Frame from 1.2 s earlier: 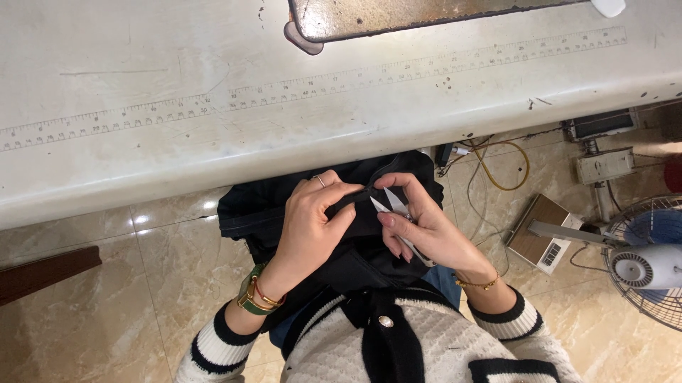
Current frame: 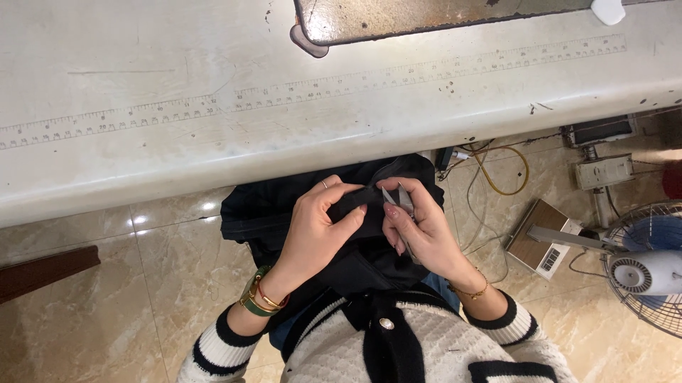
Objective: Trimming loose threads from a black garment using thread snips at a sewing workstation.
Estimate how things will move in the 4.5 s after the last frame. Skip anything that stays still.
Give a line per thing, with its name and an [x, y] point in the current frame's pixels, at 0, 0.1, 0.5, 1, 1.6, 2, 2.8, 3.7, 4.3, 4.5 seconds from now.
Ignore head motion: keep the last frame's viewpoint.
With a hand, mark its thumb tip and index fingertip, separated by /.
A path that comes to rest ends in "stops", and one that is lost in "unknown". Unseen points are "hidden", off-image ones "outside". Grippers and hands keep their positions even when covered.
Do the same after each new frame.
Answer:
silver thread snips: [403, 216] [402, 216] [400, 218] [402, 220] [405, 212] [402, 219] [453, 183] [442, 205] [434, 219] [434, 246]
left hand: [362, 208]/[370, 194] [368, 207]/[370, 195] [363, 205]/[369, 195] [358, 204]/[369, 195] [368, 206]/[371, 194] [370, 205]/[368, 194] [367, 202]/[368, 203] [350, 200]/[357, 214] [361, 216]/[360, 230] [364, 221]/[360, 234]
right hand: [391, 207]/[381, 185] [390, 208]/[380, 185] [385, 214]/[379, 186] [385, 217]/[378, 188] [393, 206]/[381, 185] [382, 200]/[378, 195] [430, 171]/[419, 165] [371, 197]/[369, 207] [412, 213]/[413, 222] [407, 237]/[414, 242]

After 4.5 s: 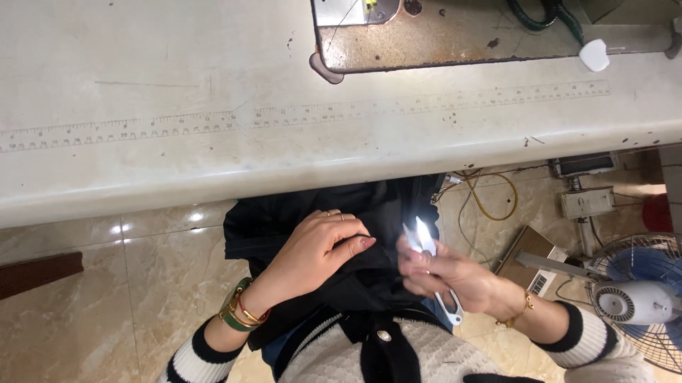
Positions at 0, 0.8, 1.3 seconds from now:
silver thread snips: [434, 266] [475, 263] [496, 264]
black garment: [336, 251] [350, 238] [362, 237]
left hand: [369, 239]/[364, 251] [425, 269]/[432, 264] [431, 281]/[437, 277]
right hand: [408, 256]/[414, 261] [442, 260]/[450, 270] [492, 247]/[480, 255]

